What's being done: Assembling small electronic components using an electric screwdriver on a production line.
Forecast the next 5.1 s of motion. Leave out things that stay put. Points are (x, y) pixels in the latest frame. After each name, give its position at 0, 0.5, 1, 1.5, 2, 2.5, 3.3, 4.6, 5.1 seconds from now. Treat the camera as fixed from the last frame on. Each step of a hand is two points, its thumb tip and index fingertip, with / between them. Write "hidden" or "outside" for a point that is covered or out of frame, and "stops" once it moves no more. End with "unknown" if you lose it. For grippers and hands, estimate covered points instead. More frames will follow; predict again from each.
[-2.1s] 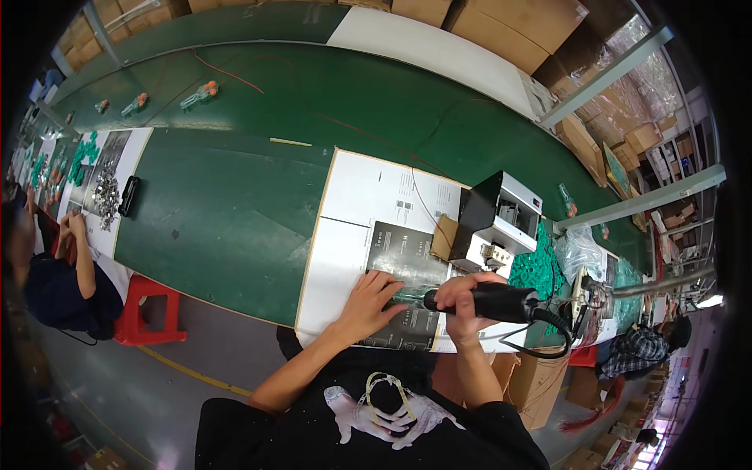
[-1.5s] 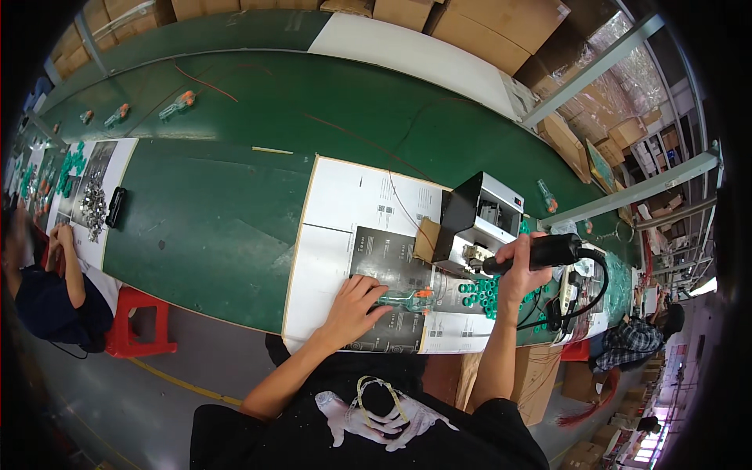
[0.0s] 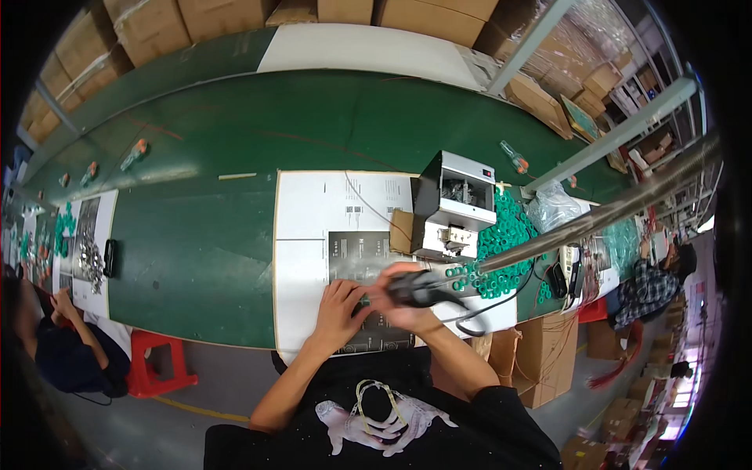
black electric screwdriver: (414, 289) (482, 278) (484, 283) (496, 303) (489, 309) (475, 311) (463, 309) (453, 286) (491, 286)
clear teal and orange plastic assembly with red wire: (367, 295) (439, 269) (294, 145) (336, 146) stops
clear teal and orange plastic assembly with red wire: (513, 156) (513, 156) (513, 156) (513, 156) (513, 156) (513, 156) (513, 156) (460, 146) (358, 298)
left hand: (371, 311)/(367, 292) (372, 300)/(366, 278) (281, 161)/(271, 148) (406, 324)/(414, 308) (398, 319)/(404, 312) (397, 325)/(395, 320) (395, 325)/(393, 319) (424, 146)/(429, 136) (330, 302)/(329, 284)
right hand: (375, 294)/(386, 281) (455, 269)/(471, 257) (448, 274)/(469, 260) (467, 307)/(480, 278) (455, 312)/(471, 285) (433, 314)/(456, 287) (418, 313)/(439, 287) (434, 289)/(445, 269) (445, 287)/(467, 266)

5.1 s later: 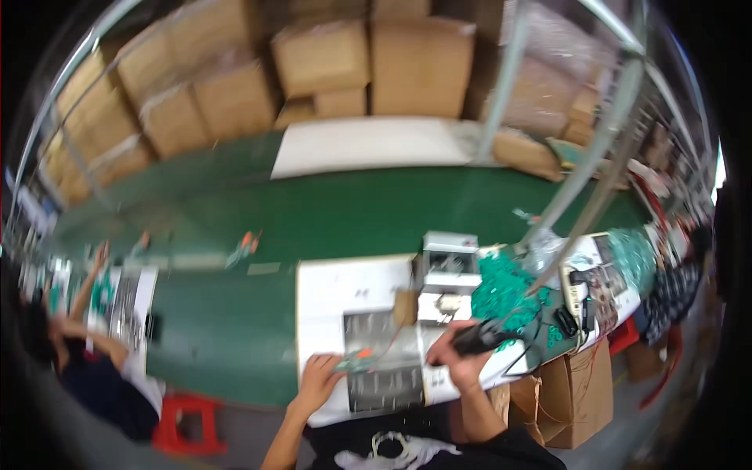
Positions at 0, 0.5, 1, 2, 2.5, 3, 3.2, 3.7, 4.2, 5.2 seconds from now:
black electric screwdriver: (472, 340) (434, 355) (432, 360) (486, 288) (427, 347) (426, 348) (424, 342) (425, 342) (426, 356) (466, 316)
clear teal and orange plastic assembly with red wire: (355, 361) (358, 373) (356, 369) (358, 371) (366, 367) stops
left hand: (343, 373)/(341, 357) (377, 384)/(371, 365) (375, 383)/(368, 365) (374, 381)/(367, 364) (383, 376)/(378, 359) unknown
right hand: (430, 346)/(448, 326) (405, 354)/(421, 332) (397, 360)/(413, 343) (463, 281)/(472, 272) (401, 348)/(416, 329) (398, 349)/(414, 329) (397, 345)/(412, 326) (398, 344)/(414, 324) (391, 362)/(407, 345) (439, 308)/(449, 297)

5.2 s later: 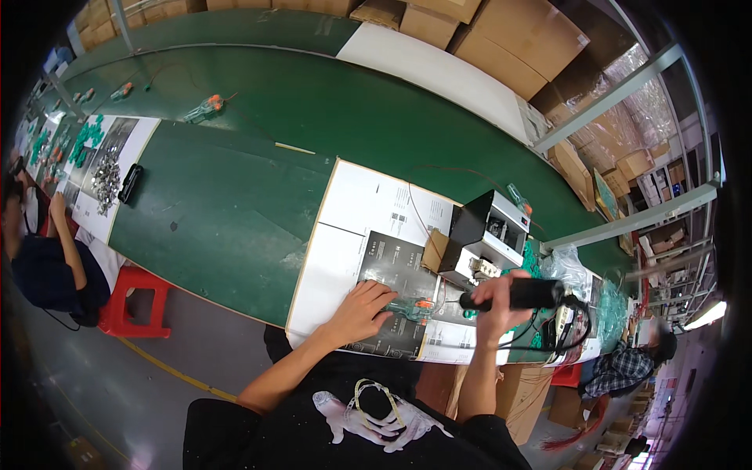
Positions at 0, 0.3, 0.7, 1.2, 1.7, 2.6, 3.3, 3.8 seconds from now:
black electric screwdriver: (519, 295) (464, 311) (457, 305) (462, 305) (459, 311) (450, 311) (422, 323) (536, 277)
clear teal and orange plastic assembly with red wire: (409, 308) (392, 306) (381, 304) (381, 303) (377, 304) (371, 302) (368, 192) (366, 153)
left hand: (390, 315)/(395, 295) (394, 316)/(396, 295) (395, 317)/(396, 297) (393, 312)/(392, 305) (394, 316)/(394, 299) (394, 320)/(393, 302) (388, 318)/(390, 303) (346, 172)/(338, 163)
right hand: (499, 275)/(510, 269) (435, 302)/(456, 286) (428, 296)/(450, 280) (435, 297)/(454, 279) (431, 304)/(451, 284) (418, 303)/(441, 287) (390, 306)/(407, 299) (527, 259)/(539, 257)

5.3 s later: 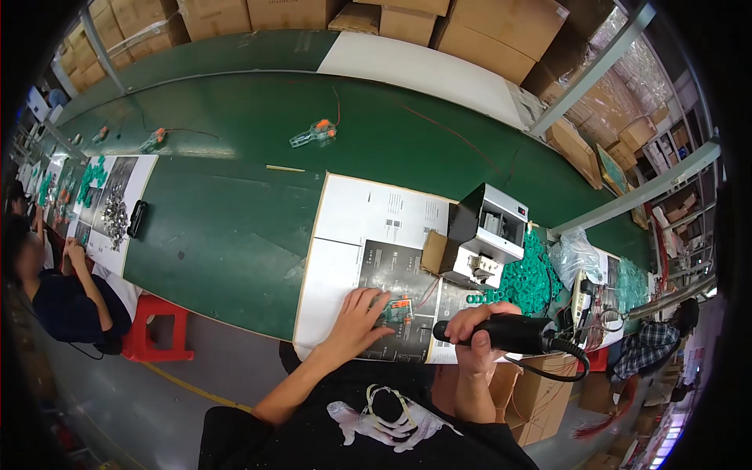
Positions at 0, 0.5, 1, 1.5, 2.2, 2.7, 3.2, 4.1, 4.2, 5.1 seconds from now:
black electric screwdriver: (499, 333) (494, 341) (492, 342) (485, 339) (465, 313) (456, 313) (451, 309) (479, 316) (472, 312) (445, 302)
left hand: (391, 325)/(391, 301) (411, 341)/(412, 332) (411, 340)/(412, 333) (407, 343)/(408, 326) (376, 325)/(369, 303) (376, 325)/(369, 304) (373, 321)/(369, 303) (387, 314)/(387, 295) stops
right hand: (479, 342)/(495, 305) (474, 352)/(489, 314) (473, 353)/(488, 314) (466, 349)/(481, 311) (436, 312)/(460, 289) (423, 305)/(445, 291) (415, 301)/(435, 290) (454, 304)/(474, 288) (442, 303)/(466, 285) (406, 294)/(425, 285)

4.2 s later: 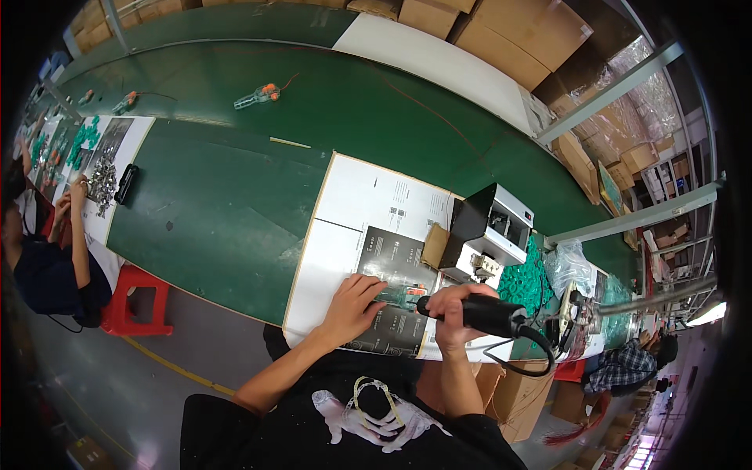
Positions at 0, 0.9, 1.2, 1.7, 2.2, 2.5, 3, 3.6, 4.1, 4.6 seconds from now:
black electric screwdriver: (478, 313) (448, 300) (535, 294) (536, 274) (450, 302) (437, 299) (417, 296) (478, 295) (455, 293) (450, 293)
clear teal and orange plastic assembly with red wire: (402, 296) (393, 295) (404, 296) (401, 296) (389, 295) (383, 296) (387, 296) stops
right hand: (449, 301)/(474, 285) (408, 287)/(430, 280) (511, 270)/(525, 265) (519, 258)/(529, 255) (414, 291)/(442, 273) (401, 288)/(427, 273) (376, 292)/(392, 276) (447, 281)/(471, 270) (422, 281)/(442, 270) (412, 285)/(435, 273)

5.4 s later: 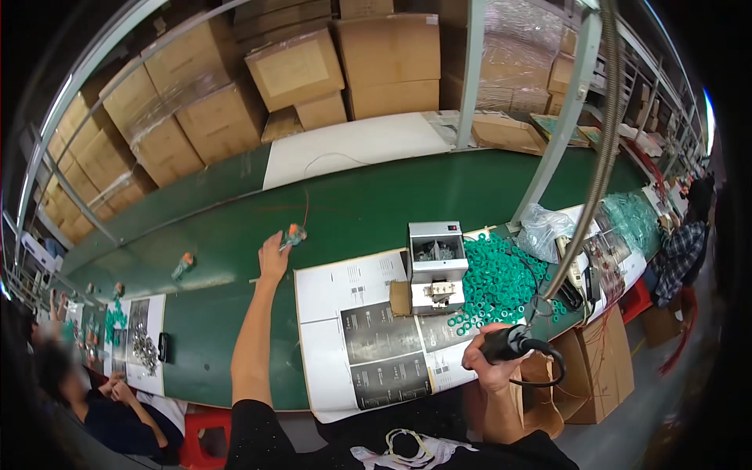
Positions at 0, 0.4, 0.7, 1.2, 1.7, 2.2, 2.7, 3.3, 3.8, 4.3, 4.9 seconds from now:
black electric screwdriver: (503, 344) (504, 342) (514, 300) (498, 266) (517, 278) (507, 279) (497, 281) (495, 282) (491, 287) (487, 288) (489, 293)
clear teal and orange plastic assembly with red wire: (290, 239) (294, 235) (286, 238) (394, 371) (446, 328) (439, 332) (431, 336) (426, 328) hidden hidden (412, 341)
left hand: (299, 251)/(292, 242) (297, 247)/(287, 235) (293, 247)/(287, 247) (406, 383)/(404, 364) (453, 335)/(446, 327) (452, 343)/(446, 332) (438, 339)/(433, 329) (440, 334)/(435, 333) (438, 332)/(435, 320) (458, 337)/(459, 326) (412, 344)/(418, 350)
right hand: (468, 352)/(489, 329) (471, 347)/(491, 328) (482, 310)/(502, 285) (472, 286)/(492, 266) (501, 299)/(527, 274) (500, 305)/(526, 278) (484, 309)/(509, 282) (486, 312)/(511, 283) (491, 319)/(510, 289) (486, 324)/(505, 291) (475, 320)/(498, 294)

